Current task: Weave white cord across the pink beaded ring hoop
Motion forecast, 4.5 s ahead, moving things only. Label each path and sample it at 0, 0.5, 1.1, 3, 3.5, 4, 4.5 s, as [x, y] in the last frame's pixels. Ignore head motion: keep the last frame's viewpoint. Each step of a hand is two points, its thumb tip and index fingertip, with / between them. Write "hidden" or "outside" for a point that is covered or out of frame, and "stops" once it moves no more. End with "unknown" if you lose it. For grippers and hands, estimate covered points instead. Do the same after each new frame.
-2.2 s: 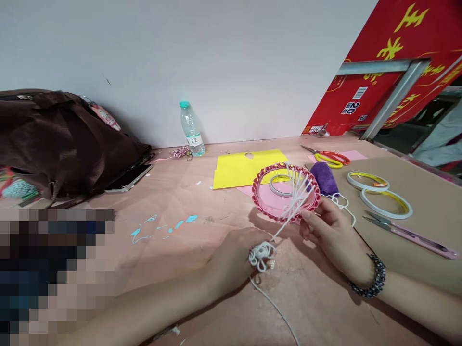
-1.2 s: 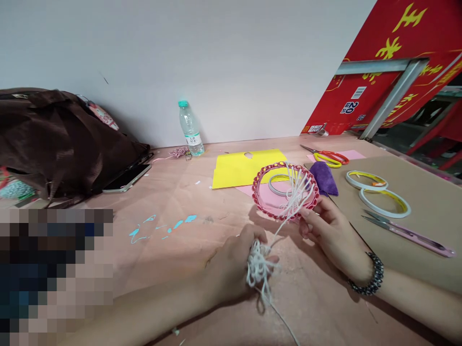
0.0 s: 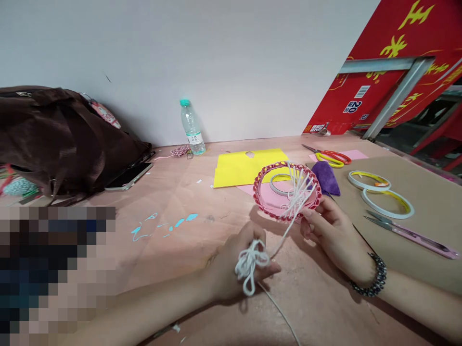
bundle of white cord: hidden [259, 309] [259, 305] [248, 311] [263, 323] [258, 261] [252, 259]

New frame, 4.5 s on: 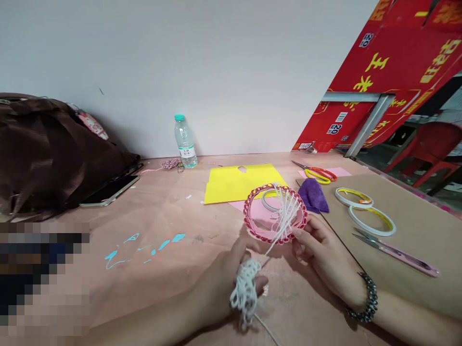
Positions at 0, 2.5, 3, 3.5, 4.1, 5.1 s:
pink beaded ring hoop: [275, 213] [276, 207] [276, 206] stops
bundle of white cord: [245, 288] [252, 298] [247, 292] [241, 286] [245, 286] [249, 330]
left hand: [264, 281]/[261, 274] [268, 295]/[260, 288] unknown
right hand: [292, 228]/[292, 229] [295, 220]/[296, 225] [297, 222]/[297, 225] [298, 221]/[300, 226] [300, 219]/[303, 226] [299, 221]/[298, 222]

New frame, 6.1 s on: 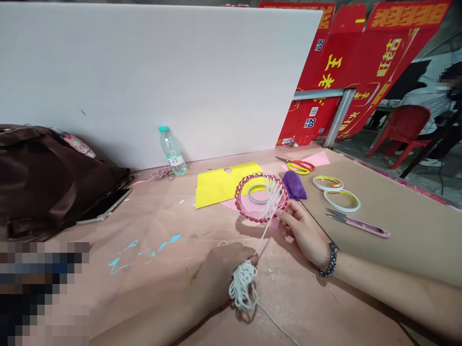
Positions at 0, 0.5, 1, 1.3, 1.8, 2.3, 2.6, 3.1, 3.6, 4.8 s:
pink beaded ring hoop: [261, 197] [257, 200] [242, 215] [229, 214] [232, 219] [232, 222] [229, 215] [231, 167] [222, 164] [223, 169]
bundle of white cord: [243, 284] [240, 313] [218, 249] [217, 253] [217, 253] [217, 253] [217, 253] [222, 248] [241, 258] [235, 261]
left hand: [253, 262]/[252, 269] [259, 285]/[270, 278] [236, 230]/[230, 204] [225, 216]/[220, 210] [225, 219]/[223, 213] [224, 220]/[225, 216] [218, 215]/[219, 212] [213, 169]/[221, 174] [210, 171]/[210, 172] [209, 180]/[210, 176]
right hand: [275, 209]/[280, 215] [272, 214]/[273, 214] [262, 217]/[264, 220] [285, 221]/[283, 210] [320, 238]/[313, 218] [309, 183]/[307, 184] [256, 193]/[251, 206] [243, 230]/[239, 226] [286, 299]/[272, 294] [258, 250]/[261, 258]

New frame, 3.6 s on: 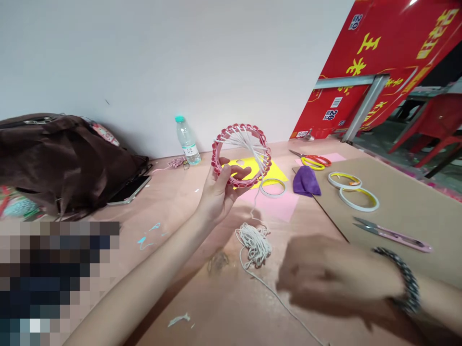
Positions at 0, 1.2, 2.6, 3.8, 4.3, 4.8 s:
pink beaded ring hoop: [241, 156] [243, 161] [251, 172] [269, 189] [270, 185] [280, 184]
left hand: [230, 163]/[228, 163] [231, 172]/[228, 168] [241, 177]/[237, 175] [258, 192]/[253, 192] [252, 185]/[251, 184] [259, 190]/[259, 196]
right hand: [298, 284]/[285, 279] [277, 240]/[279, 247] [302, 216]/[301, 222] [292, 220]/[292, 222] [315, 194]/[310, 182] [297, 209]/[298, 220]

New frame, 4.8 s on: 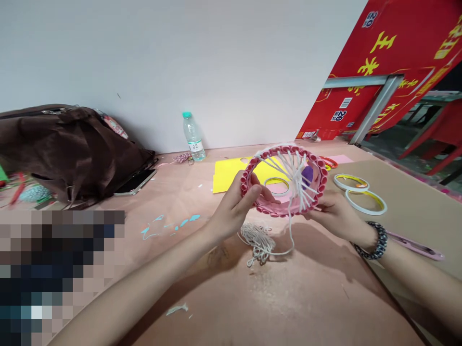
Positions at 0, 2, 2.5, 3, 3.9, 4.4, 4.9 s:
pink beaded ring hoop: [284, 180] [255, 172] [253, 194] [255, 196] [255, 194] [262, 205] [260, 216]
left hand: [262, 184]/[262, 191] [244, 175]/[243, 180] [240, 192]/[243, 192] [242, 194]/[246, 194] [242, 193]/[245, 194] [246, 200]/[252, 199] [248, 199]/[258, 197]
right hand: [299, 207]/[301, 218] outside [271, 210]/[270, 216] [269, 227]/[265, 226] [309, 185]/[307, 190] [286, 199]/[284, 203] [286, 203]/[290, 215]

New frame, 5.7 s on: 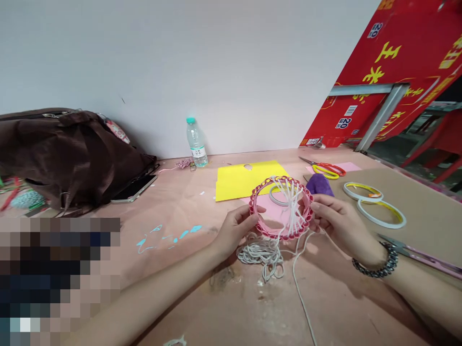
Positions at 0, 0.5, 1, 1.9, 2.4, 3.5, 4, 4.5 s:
pink beaded ring hoop: [282, 207] [269, 193] [271, 195] [265, 189] [268, 192] [266, 194] [265, 192] [258, 189]
bundle of white cord: [261, 256] [261, 252] [261, 252] [259, 250] [258, 249] [256, 245] [254, 247] [255, 255]
purple cloth piece: [319, 185] [319, 185] [319, 185] [319, 185] [319, 185] [319, 185] [316, 189] [281, 147]
left hand: [258, 213]/[263, 213] [253, 205]/[260, 205] [255, 206]/[262, 204] [248, 199]/[257, 199] [252, 202]/[261, 203] [252, 202]/[258, 203] [252, 201]/[259, 201] [246, 197]/[253, 198]
right hand: [308, 203]/[305, 205] [285, 239]/[280, 239] [328, 198]/[315, 194] [292, 206]/[295, 216] [287, 216]/[289, 225] [282, 232]/[279, 233] [317, 183]/[320, 180] [283, 147]/[283, 144]

